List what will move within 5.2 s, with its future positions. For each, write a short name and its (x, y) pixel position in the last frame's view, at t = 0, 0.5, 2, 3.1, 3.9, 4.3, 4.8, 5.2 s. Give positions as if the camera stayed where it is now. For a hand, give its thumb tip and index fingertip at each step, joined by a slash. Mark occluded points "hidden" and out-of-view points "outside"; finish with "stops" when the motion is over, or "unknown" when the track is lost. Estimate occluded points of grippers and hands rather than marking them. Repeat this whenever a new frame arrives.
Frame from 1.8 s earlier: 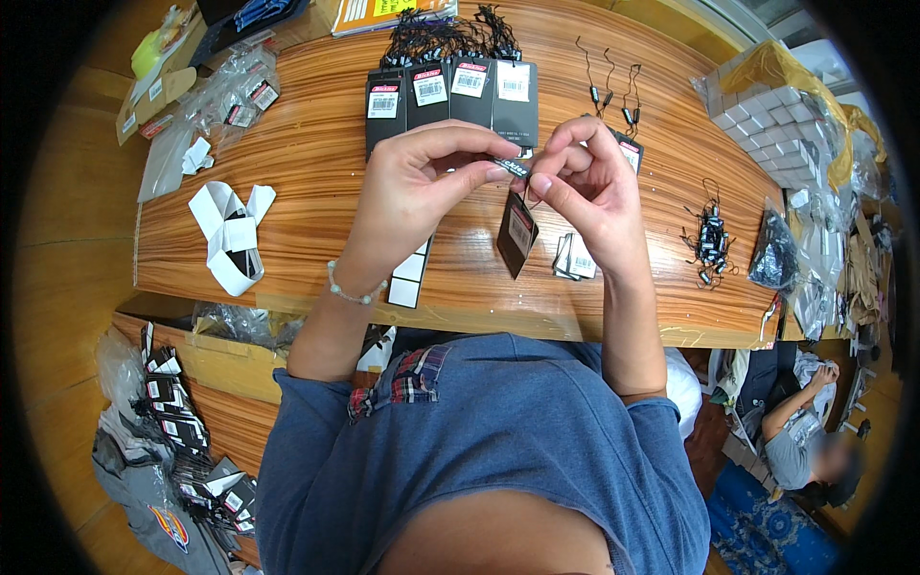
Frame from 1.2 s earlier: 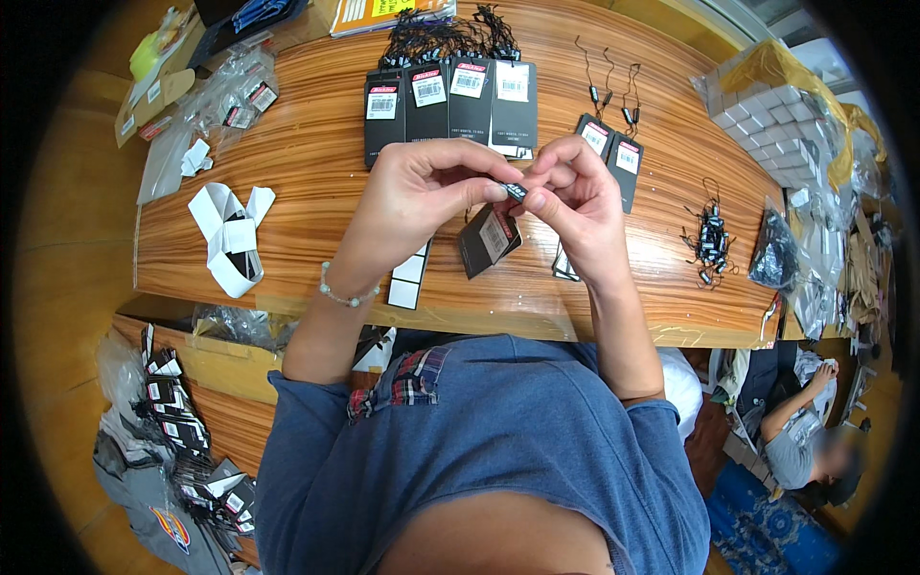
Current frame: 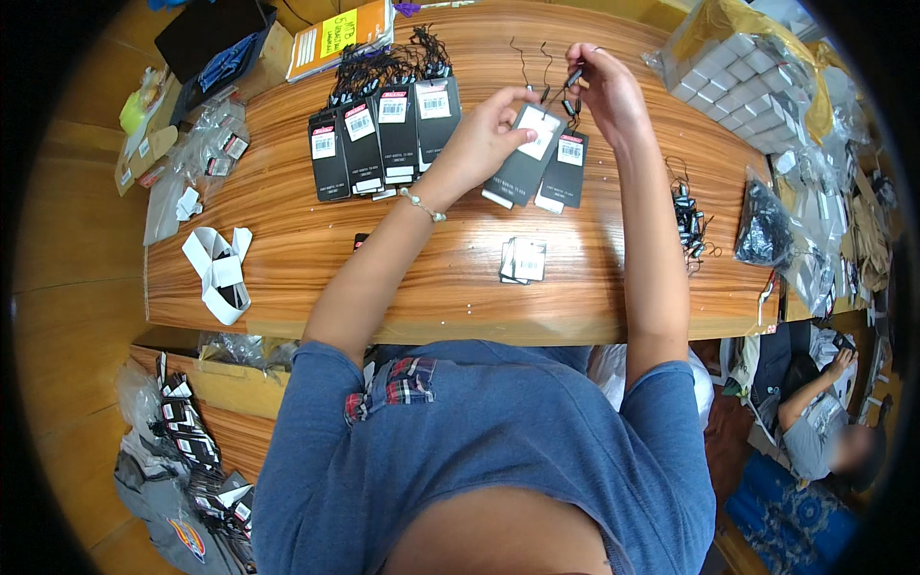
white paper wrapping strip: (217, 270) (217, 270) (217, 270) (227, 254) (217, 277) (209, 272) (210, 288) (167, 286)
stack of black Dickies logo tags: (230, 293) (230, 293) (230, 293) (239, 283) (226, 260) (241, 254) (264, 253) (261, 247)
left hand: (535, 134)/(538, 103) (529, 139)/(528, 112) outside (224, 261)/(220, 265) (209, 288)/(205, 276) (224, 289)/(204, 290) (182, 307)/(190, 295) (155, 297)/(146, 292)
right hand: (588, 46)/(571, 53) (571, 31)/(565, 47) outside (272, 315)/(270, 307) (221, 232)/(227, 239) (258, 257)/(252, 237) (268, 258)/(259, 223) (182, 298)/(178, 235)

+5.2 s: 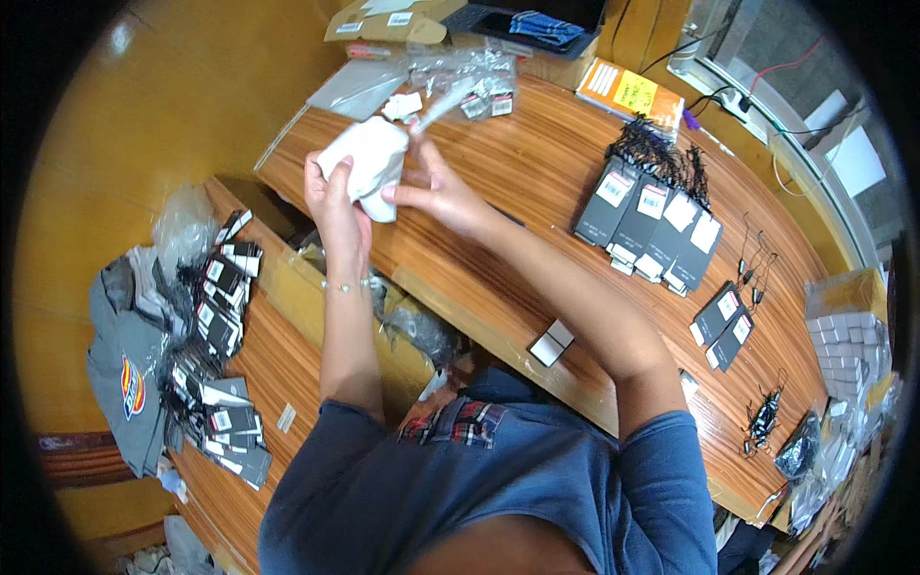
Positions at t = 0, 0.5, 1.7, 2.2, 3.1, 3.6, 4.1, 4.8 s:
white paper wrapping strip: (368, 161) (425, 192) (417, 108) (407, 89) (418, 100) stops
left hand: (344, 158)/(334, 143) (432, 169)/(415, 148) (397, 76)/(412, 79) (403, 61)/(404, 87) outside outside (523, 16)/outside outside
right hand: (384, 190)/(412, 125) (419, 187)/(409, 172) (554, 159)/(560, 97) (792, 412)/(796, 397) (725, 505)/(733, 506) (720, 508)/(730, 512) (721, 506)/(730, 510) (754, 497)/(765, 513)

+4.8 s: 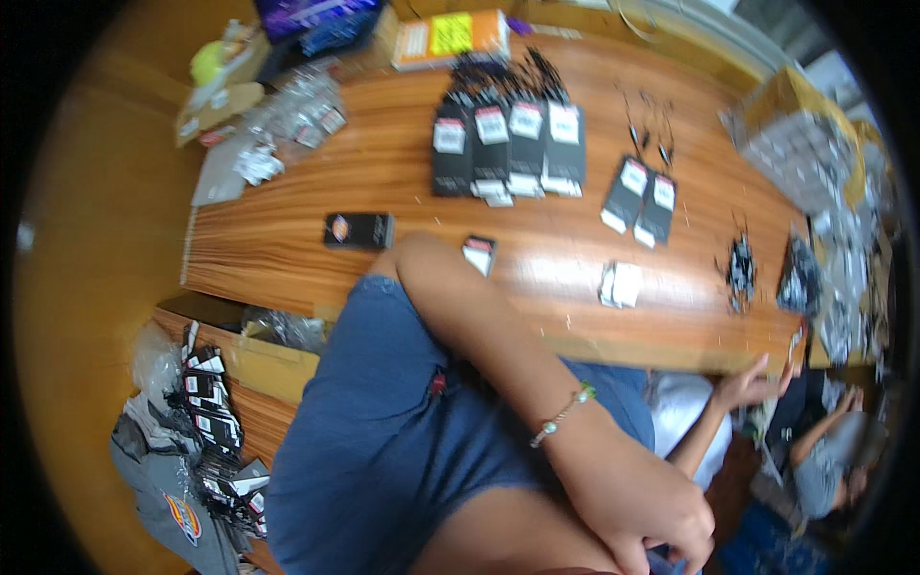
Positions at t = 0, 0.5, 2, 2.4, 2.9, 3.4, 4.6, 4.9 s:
stack of black Dickies logo tags: (358, 230) (358, 230) (563, 280) (566, 275) (553, 282) (554, 278) (561, 263) (561, 263)
black tag paired with small barcode tag: hidden hidden hidden hidden (628, 285) (633, 289) (594, 284) (653, 314)
black cord with plastic seal: hidden hidden hidden hidden hidden hidden (783, 276) (704, 270)
left hand: outside (536, 486)/(579, 504) (571, 252)/(574, 230) (570, 259)/(585, 218) (558, 275)/(565, 226) (552, 259)/(554, 221) (585, 269)/(587, 252) (651, 306)/(658, 298)
right hand: (769, 354)/(790, 365) (631, 298)/(628, 280) (554, 329)/(575, 281) (569, 316)/(593, 263) (628, 293)/(644, 261) (629, 287)/(635, 273) (782, 273)/(788, 263) (705, 278)/(714, 263)

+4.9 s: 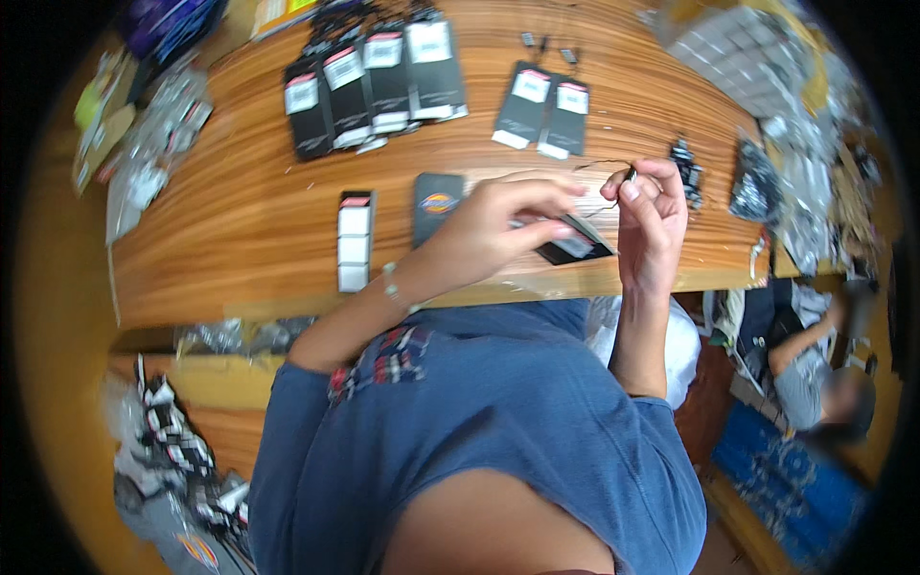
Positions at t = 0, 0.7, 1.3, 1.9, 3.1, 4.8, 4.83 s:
black tag paired with small barcode tag: (566, 240) (523, 246) (525, 262) (461, 160) (494, 162) (485, 244) (485, 244)
black cord with plastic seal: (627, 178) (596, 180) (567, 182) (493, 173) (500, 218) (492, 202) (492, 202)
left hand: (562, 231)/(571, 219) (519, 232)/(528, 216) (525, 253)/(530, 236) (449, 160)/(440, 139) (476, 188)/(481, 171) (488, 287)/(498, 281) (488, 284)/(498, 278)
right hand: (629, 187)/(639, 168) (618, 140)/(604, 135) (621, 137)/(585, 126) (494, 184)/(495, 187) (506, 170)/(507, 150) (505, 305)/(509, 282) (505, 303)/(510, 280)

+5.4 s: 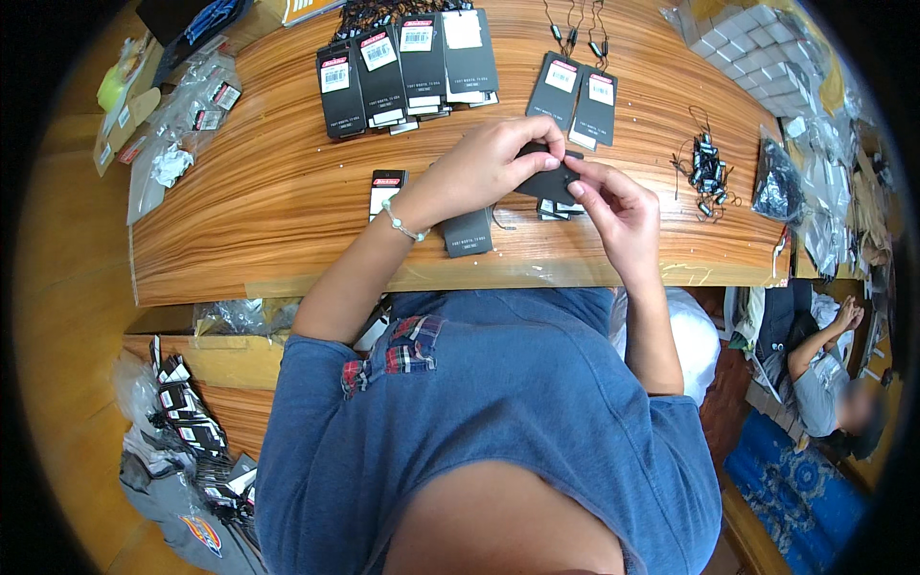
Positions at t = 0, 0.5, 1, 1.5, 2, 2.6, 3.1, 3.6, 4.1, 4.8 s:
black tag paired with small barcode tag: (551, 175) (551, 191) (614, 188) (514, 214) (516, 204) (524, 195) (511, 205) (534, 144) (498, 110) (503, 167)
black cord with plastic seal: (503, 220) (604, 153) (638, 165) (562, 163) (510, 145) (531, 131) (544, 136) (576, 101) (483, 106) (502, 116)
long narrow black and white tag: (385, 197) (385, 197) (383, 222) (382, 220) (468, 167) (502, 136) (424, 86) (494, 136) (497, 107) hidden
left hand: (556, 161)/(550, 156) (558, 200)/(554, 178) (385, 212)/(386, 160) (380, 204)/(378, 165) (476, 144)/(466, 122) (509, 151)/(514, 128) (506, 160)/(523, 145) (489, 153)/(481, 143) (485, 121)/(469, 102) (492, 123)/(493, 98)
right hand: (574, 185)/(569, 170) (685, 120)/(673, 109) (685, 152)/(694, 106) (569, 165)/(571, 120) (518, 150)/(525, 103) (541, 139)/(552, 96) (569, 106)/(557, 103) (636, 71)/(627, 65) (645, 76)/(633, 67) (534, 129)/(541, 95)

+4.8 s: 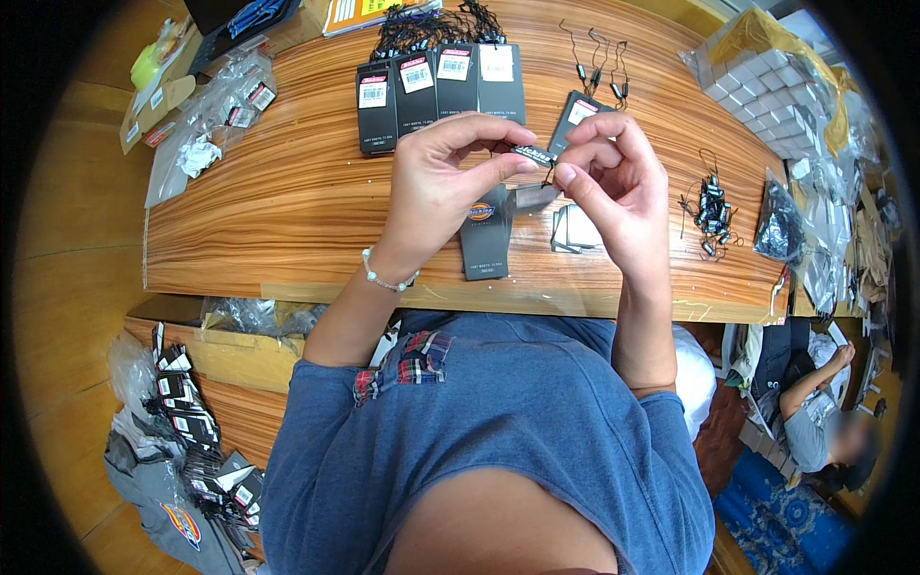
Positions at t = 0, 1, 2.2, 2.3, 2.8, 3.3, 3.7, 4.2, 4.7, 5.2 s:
black tag paired with small barcode tag: (530, 200) (521, 223) (519, 226) (521, 229) (354, 158) (327, 195) stops
black cord with plastic seal: (533, 154) (538, 189) (545, 189) (551, 189) (305, 129) (332, 242) (344, 240) stops
long narrow black and white tag: hidden hidden hidden hidden (357, 160) (347, 187) (347, 192) stops
left hand: (523, 158)/(527, 136) (535, 193)/(542, 181) (542, 192)/(549, 179) (544, 192)/(551, 176) (300, 134)/(308, 117) (326, 251)/(326, 243) (347, 262)/(347, 256) (347, 257)/(347, 259) (346, 255)/(347, 258) (340, 244)/(340, 239)
right hand: (561, 168)/(569, 138) (553, 196)/(558, 164) (563, 193)/(553, 194) (570, 193)/(554, 192) (629, 188)/(609, 178) (636, 205)/(615, 198) (613, 215)/(597, 203) (590, 223)/(578, 211) (576, 233)/(568, 219) (561, 233)/(553, 220)

